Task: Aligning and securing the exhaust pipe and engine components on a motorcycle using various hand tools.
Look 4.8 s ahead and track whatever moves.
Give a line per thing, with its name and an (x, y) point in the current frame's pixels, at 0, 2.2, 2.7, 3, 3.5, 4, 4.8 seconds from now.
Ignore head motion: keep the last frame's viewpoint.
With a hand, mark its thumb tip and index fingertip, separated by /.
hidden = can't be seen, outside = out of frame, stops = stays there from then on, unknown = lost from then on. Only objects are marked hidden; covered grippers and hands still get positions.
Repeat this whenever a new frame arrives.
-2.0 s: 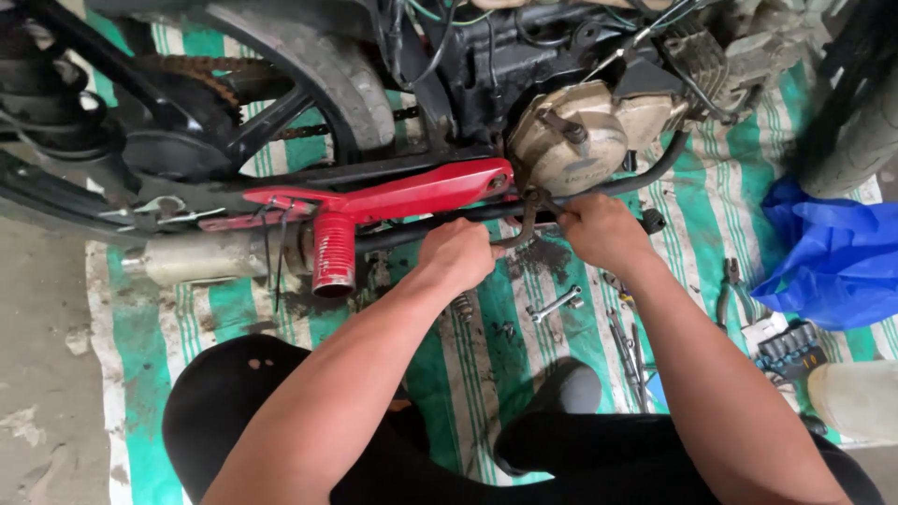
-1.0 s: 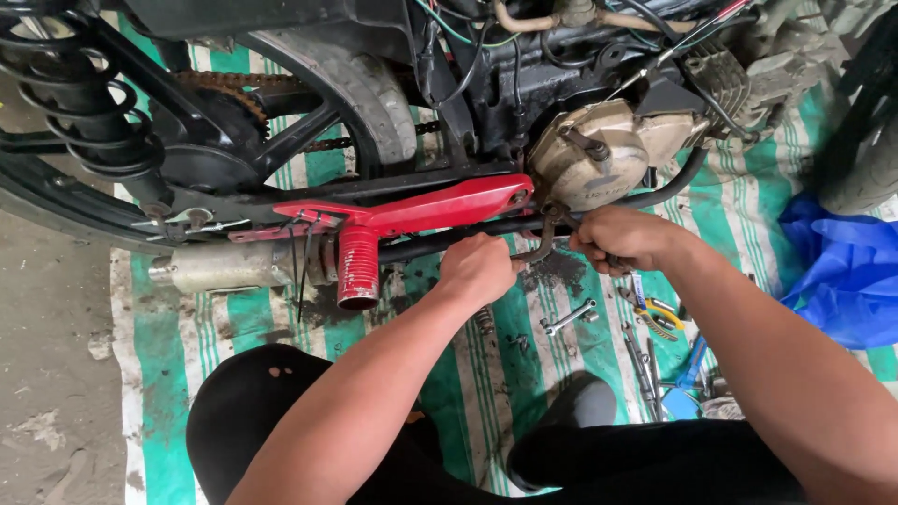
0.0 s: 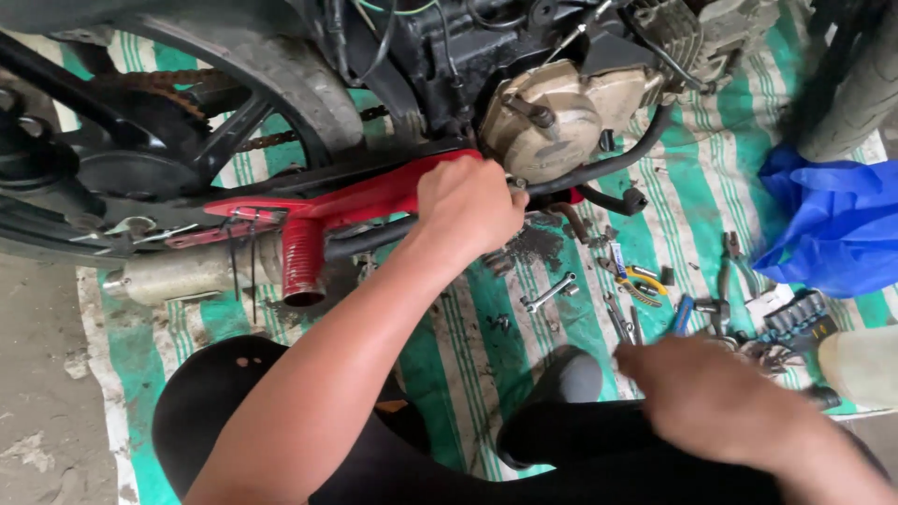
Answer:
bent metal kick-start lever: (516, 196) (575, 238) (575, 238) (575, 238) (575, 238) (528, 210) (441, 176)
dark open-end wrench: hidden hidden hidden hidden (639, 183) (556, 238) (543, 187)
left hand: (513, 197)/(485, 199) (478, 119)/(479, 172) (474, 114)/(478, 171) (481, 119)/(481, 171) (517, 211)/(481, 185) (496, 243)/(454, 245) (487, 240)/(459, 248)

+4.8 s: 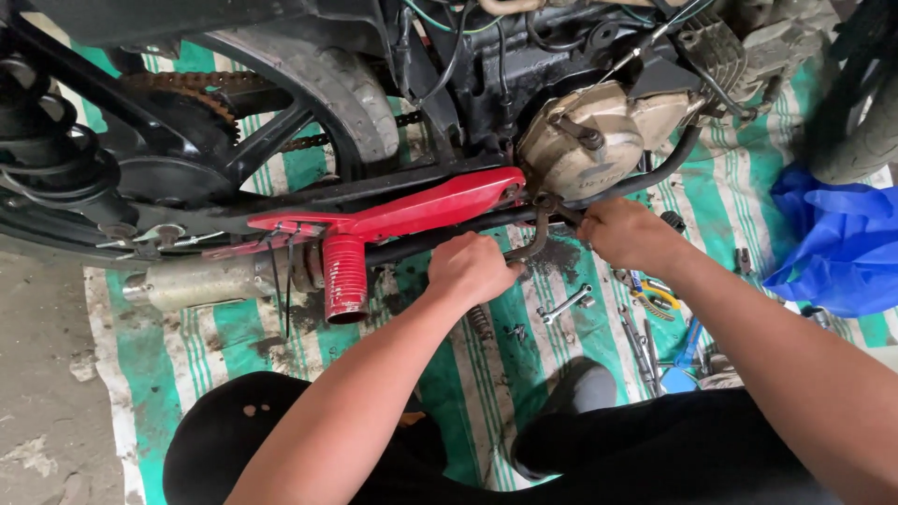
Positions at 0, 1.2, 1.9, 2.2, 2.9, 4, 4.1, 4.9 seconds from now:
bent metal kick-start lever: (537, 244) (529, 187) (538, 204) (581, 262) (720, 285) (553, 260) (546, 259) (514, 255)
dark open-end wrench: (568, 213) (567, 215) (543, 232) (544, 238) (728, 325) hidden hidden hidden
dirty beige rag: (720, 370) (720, 370) (720, 370) (720, 370) (720, 370) (753, 363) (739, 335) (718, 319)
left hand: (518, 270)/(485, 275) (509, 281)/(485, 287) (506, 281)/(482, 281) (513, 281)/(478, 273) (520, 273)/(473, 269) (462, 284)/(425, 291) (458, 284)/(419, 291) (435, 286)/(398, 290)
right hand: (585, 225)/(581, 239) (546, 238)/(573, 238) (525, 230)/(531, 247) (533, 257)/(535, 267) (731, 338)/(728, 341) (765, 361)/(761, 368) (739, 338)/(742, 334) (710, 328)/(706, 321)

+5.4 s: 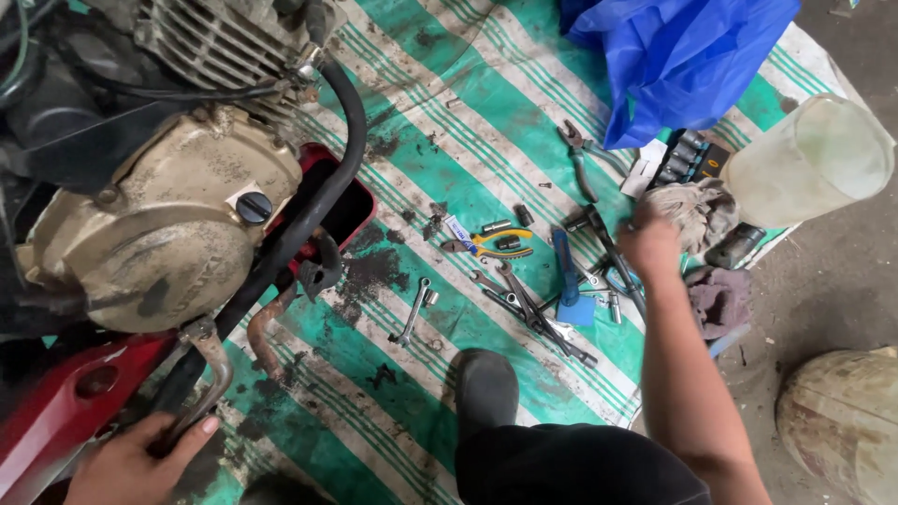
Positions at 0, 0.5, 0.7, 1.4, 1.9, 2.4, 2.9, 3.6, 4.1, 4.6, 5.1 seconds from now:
bent metal kick-start lever: (220, 379) (230, 361) (231, 358) (211, 378) (228, 378) (206, 397) (206, 394) (179, 412) (152, 439) (173, 428) (188, 429)
black ratchet wrench with socket: (613, 254) (658, 284) (703, 374) (510, 474) (582, 339) (556, 273) (536, 241) (424, 384) (238, 460) (235, 497) outside
dirty beige rag: (693, 213) (711, 234) stops
left hand: (206, 430)/(181, 446) (200, 414)/(167, 402) (212, 404)/(185, 388) (183, 419)/(174, 409) (202, 425)/(183, 418) (174, 459)/(151, 444) (195, 480)/(173, 462) (186, 472)/(158, 451) outside/(151, 492) (172, 479)/(154, 449) (127, 456)/(91, 421)
right hand: (630, 220)/(648, 214) (647, 241)/(648, 232) (705, 259)/(666, 228) (446, 289)/(495, 342) (577, 272)/(576, 310) (541, 273)/(553, 259) (517, 247)/(532, 235) (384, 378)/(425, 315) (215, 481)/(257, 410) (153, 476)/(208, 416) (153, 402)/(222, 453)

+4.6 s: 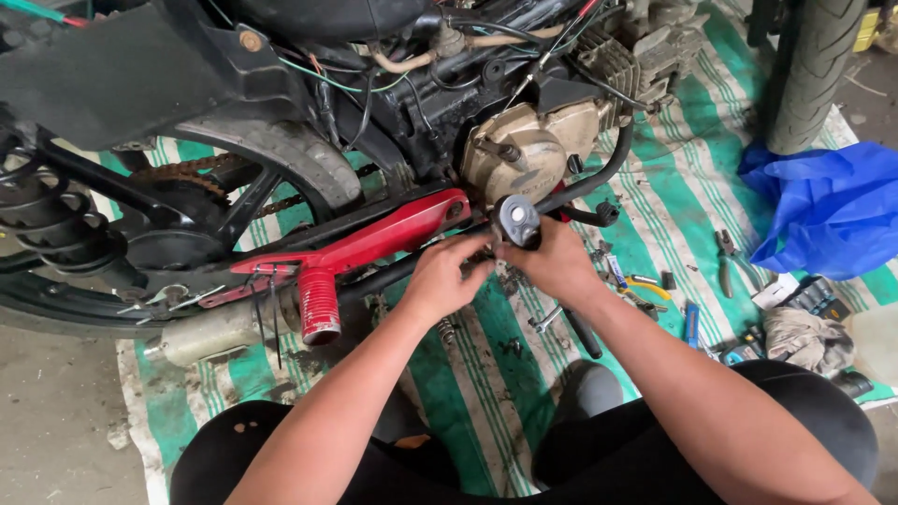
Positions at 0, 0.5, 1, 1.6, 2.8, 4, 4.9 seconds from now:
black ratchet wrench with socket: (550, 278) (557, 290) (567, 287) (501, 356) (492, 370) (489, 373) (552, 311)
left hand: (487, 266)/(493, 242) (468, 241)/(466, 211) (481, 253)/(475, 218) (469, 232)/(463, 212) (478, 216)/(477, 198) (462, 255)/(448, 222) (486, 278)/(489, 240)
right hand: (493, 253)/(518, 242) (540, 206)/(525, 263) (527, 209)/(527, 243) (442, 326)/(457, 327) (437, 330)/(447, 340) (438, 326)/(453, 345) (517, 237)/(520, 287)

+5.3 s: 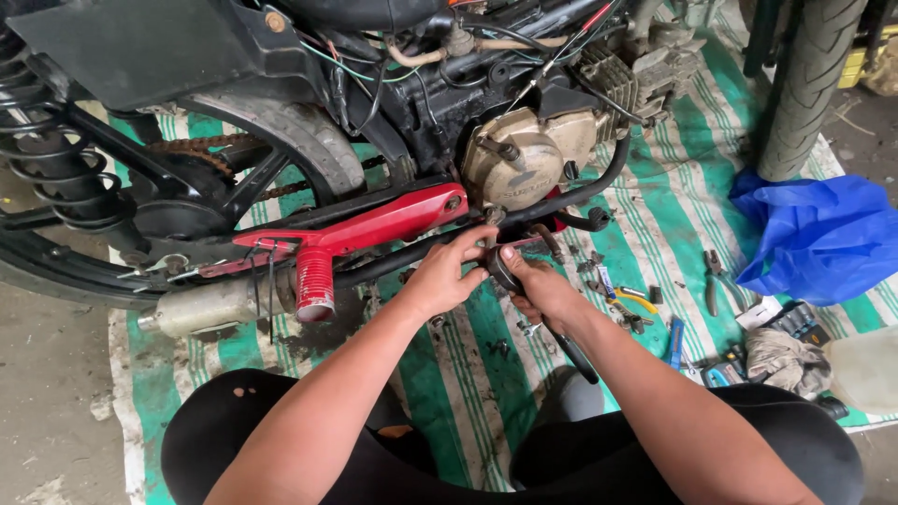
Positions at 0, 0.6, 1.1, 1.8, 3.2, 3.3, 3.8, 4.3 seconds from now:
black ratchet wrench with socket: (546, 317) (542, 304) (513, 316) (498, 291) (536, 272) (541, 261) (546, 197) (557, 211)
left hand: (481, 276)/(495, 229) (470, 241)/(479, 224) (458, 230)/(453, 220) (478, 242)/(471, 222) (474, 248)/(473, 223) (467, 250)/(473, 219) (470, 256)/(481, 226) (473, 260)/(477, 221)
right hand: (507, 245)/(512, 291) (509, 275)/(505, 272) (481, 271)/(482, 265) (482, 243)/(475, 246) (521, 276)/(506, 230) (543, 285)/(520, 236) (577, 192)/(565, 187) (582, 215)/(562, 201)

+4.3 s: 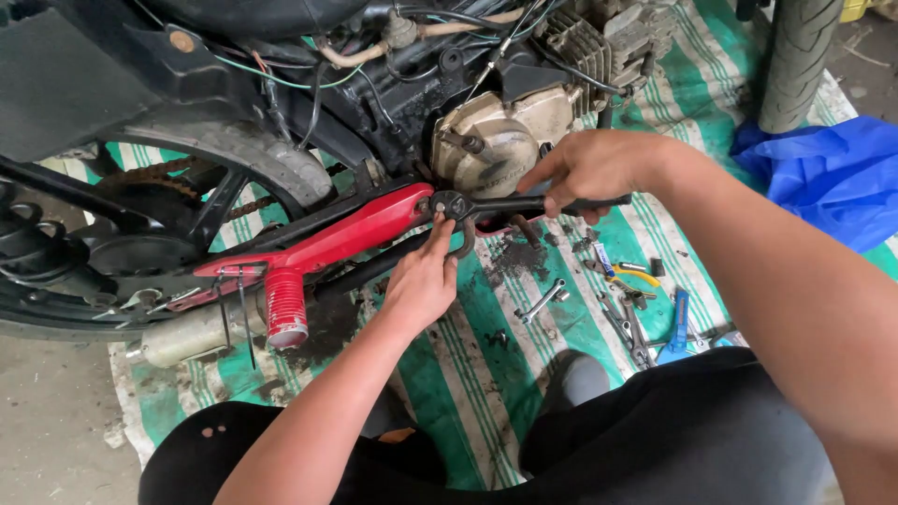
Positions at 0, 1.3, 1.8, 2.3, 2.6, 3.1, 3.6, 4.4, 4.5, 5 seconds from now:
black ratchet wrench with socket: (530, 205) (521, 223) (500, 271) (459, 290) (461, 288) (511, 220) (508, 230) (477, 286) (465, 291) (495, 322)
left hand: (450, 262)/(452, 221) (443, 261)/(445, 220) (450, 262)/(444, 220) (450, 262)/(439, 224) (447, 260)/(440, 226) (444, 266)/(449, 223) (444, 277)/(439, 220) (438, 272)/(443, 243) (439, 272)/(446, 248) (430, 259)/(434, 246)
right hand: (553, 209)/(534, 194) (542, 230)/(527, 220) (506, 295)/(504, 276) (460, 321)/(467, 303) (463, 324)/(473, 312) (543, 222)/(529, 215) (540, 234)/(536, 238) (496, 333)/(498, 321) (475, 337)/(486, 329) (514, 373)/(527, 363)

